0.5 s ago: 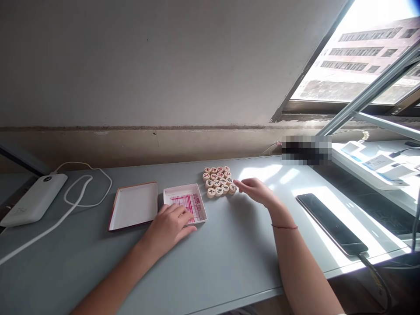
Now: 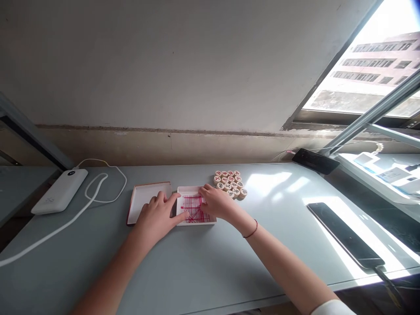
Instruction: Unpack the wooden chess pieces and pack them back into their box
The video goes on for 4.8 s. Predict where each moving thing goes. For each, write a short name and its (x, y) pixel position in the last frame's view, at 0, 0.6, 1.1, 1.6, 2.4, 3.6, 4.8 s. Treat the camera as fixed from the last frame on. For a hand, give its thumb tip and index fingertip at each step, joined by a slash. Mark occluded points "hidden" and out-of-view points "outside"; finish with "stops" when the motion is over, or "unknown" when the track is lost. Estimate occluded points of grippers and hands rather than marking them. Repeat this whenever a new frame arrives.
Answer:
white box base: (196, 206) (198, 204) (200, 200) (199, 195) (194, 194) (196, 191) (196, 191)
red-edged box lid: (149, 202) (149, 202) (149, 202) (153, 203) (149, 206) (158, 196) (158, 196)
folded red-lined chessboard sheet: (196, 209) (202, 202) (244, 218) (238, 217) (244, 214) stops
left hand: (185, 212)/(178, 198) (184, 222)/(180, 224) (185, 216)/(181, 221) (186, 209)/(183, 214) (186, 215)/(183, 197) (205, 237)/(194, 244) (204, 236)/(194, 245)
right hand: (205, 203)/(201, 198) (215, 195)/(209, 195) (242, 202)/(249, 206) (241, 207)/(237, 201) (211, 218)/(206, 208) (207, 241)/(212, 241) (205, 239)/(211, 241)

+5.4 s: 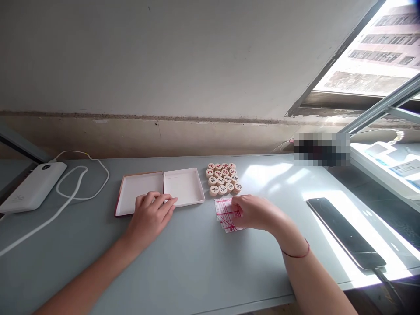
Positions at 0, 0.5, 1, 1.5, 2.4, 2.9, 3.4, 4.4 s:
white box base: (184, 187) (184, 194) (188, 201) (189, 214) (192, 217) (192, 217) (198, 219) (198, 222)
folded red-lined chessboard sheet: (230, 214) (229, 216) (232, 216) (186, 215) (188, 220) (191, 221) (196, 227) (196, 227)
left hand: (169, 205)/(177, 201) (169, 211)/(177, 214) (165, 220)/(178, 223) (179, 240)/(187, 241) (160, 206)/(164, 200) (159, 201)/(170, 194) (177, 207)/(193, 194) (183, 208)/(183, 188)
right hand: (241, 220)/(242, 216) (236, 219)/(241, 219) (235, 216)/(245, 214) (191, 221)/(194, 220) (190, 224)/(192, 218) (191, 224)/(193, 218) (212, 167)/(212, 164) (183, 194)/(183, 188)

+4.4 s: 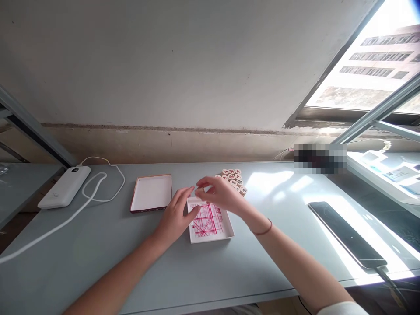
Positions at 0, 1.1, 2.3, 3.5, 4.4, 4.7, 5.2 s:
round wooden chess piece, red character: (199, 194) (194, 202) hidden hidden hidden hidden hidden
round wooden chess piece, red character: (199, 190) (208, 196) (196, 203) hidden hidden hidden hidden
left hand: (196, 205)/(196, 188) (194, 204)/(196, 200) (191, 213)/(196, 192) (203, 210)/(203, 197) (200, 204)/(203, 202) (201, 207)/(201, 210) (197, 207)/(201, 204)
right hand: (197, 192)/(196, 188) (207, 195)/(205, 194) (198, 206)/(194, 210) (219, 168)/(220, 164) (212, 193)/(211, 192) (213, 193)/(213, 192) (211, 196)/(210, 195)

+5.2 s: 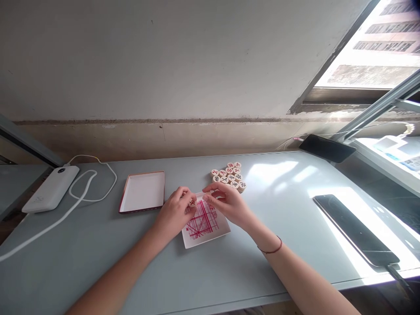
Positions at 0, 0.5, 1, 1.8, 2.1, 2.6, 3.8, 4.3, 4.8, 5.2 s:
white box base: (204, 221) (205, 225) (205, 227) stops
round wooden chess piece, red character: (207, 194) (208, 198) (193, 206) (190, 209) stops
round wooden chess piece, red character: hidden hidden hidden hidden hidden hidden (216, 191) (207, 202) (200, 205) (199, 206)
left hand: (191, 206)/(195, 202) (193, 210)/(197, 196) (187, 212)/(197, 199) (194, 211)/(199, 200) (196, 212)/(197, 195) (195, 210)/(199, 199) (202, 209)/(203, 213) (196, 212)/(202, 198) (191, 211)/(200, 202) (202, 209)/(204, 203)
right hand: (204, 195)/(204, 194) (208, 203)/(199, 197) (197, 210)/(195, 211) (227, 165)/(228, 163) (227, 169)/(228, 167) (225, 168)/(226, 165) (212, 192)/(211, 189) (210, 206)/(203, 200) (205, 207)/(203, 211) (232, 164)/(233, 165)

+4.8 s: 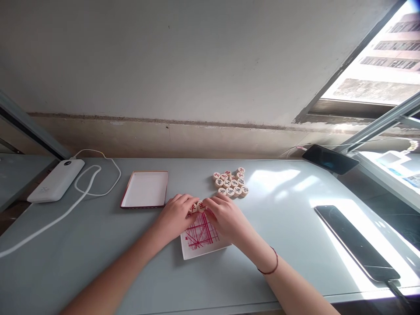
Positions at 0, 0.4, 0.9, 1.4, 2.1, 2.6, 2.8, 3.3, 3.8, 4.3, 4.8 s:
white box base: (206, 232) (204, 231) (203, 231) (202, 234) (202, 234) (201, 233) (203, 232) (198, 231) stops
round wooden chess piece, red character: hidden hidden hidden (209, 201) (221, 196) (213, 212) (211, 210) (208, 206) stops
left hand: (193, 211)/(201, 203) (203, 210)/(205, 204) (205, 214)/(203, 199) (206, 210)/(212, 200) (210, 214)/(212, 214) (202, 212)/(206, 206) (202, 213)/(205, 204) (194, 222)/(199, 199) (187, 211)/(191, 203) (188, 211)/(190, 207) (192, 203)/(194, 184)
right hand: (206, 208)/(204, 212) (236, 168)/(237, 169) (239, 163)/(241, 164) (205, 204)/(206, 202) (217, 201)/(214, 196) (212, 214)/(207, 214) (211, 213)/(205, 212) (211, 211)/(206, 211) (209, 210)/(205, 209) (213, 179)/(213, 173) (192, 195)/(193, 185)

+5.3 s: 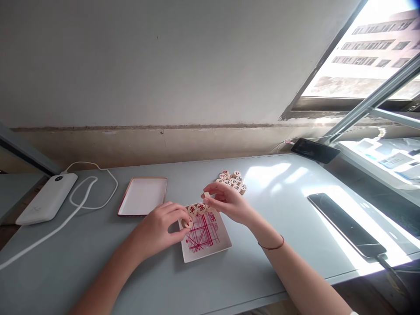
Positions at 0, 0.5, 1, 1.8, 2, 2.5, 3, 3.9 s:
round wooden chess piece, red character: (205, 196) (196, 222) (189, 226) stops
round wooden chess piece, red character: hidden hidden hidden hidden hidden (202, 191) (197, 223) hidden
round wooden chess piece, red character: hidden hidden hidden hidden hidden (202, 186) (210, 195) (195, 220)
left hand: (186, 225)/(188, 227) (184, 231)/(187, 217) (188, 237)/(195, 207) (192, 227)/(195, 205) (193, 227)/(196, 206) (199, 203)/(201, 185) (196, 224)/(197, 227) (198, 226)/(201, 202)
right hand: (205, 200)/(205, 196) (200, 227)/(187, 223) (198, 230)/(191, 221) (219, 177)/(222, 178) (220, 178)/(221, 177) (199, 191)/(197, 184) (210, 200)/(208, 194) (208, 213)/(205, 211)

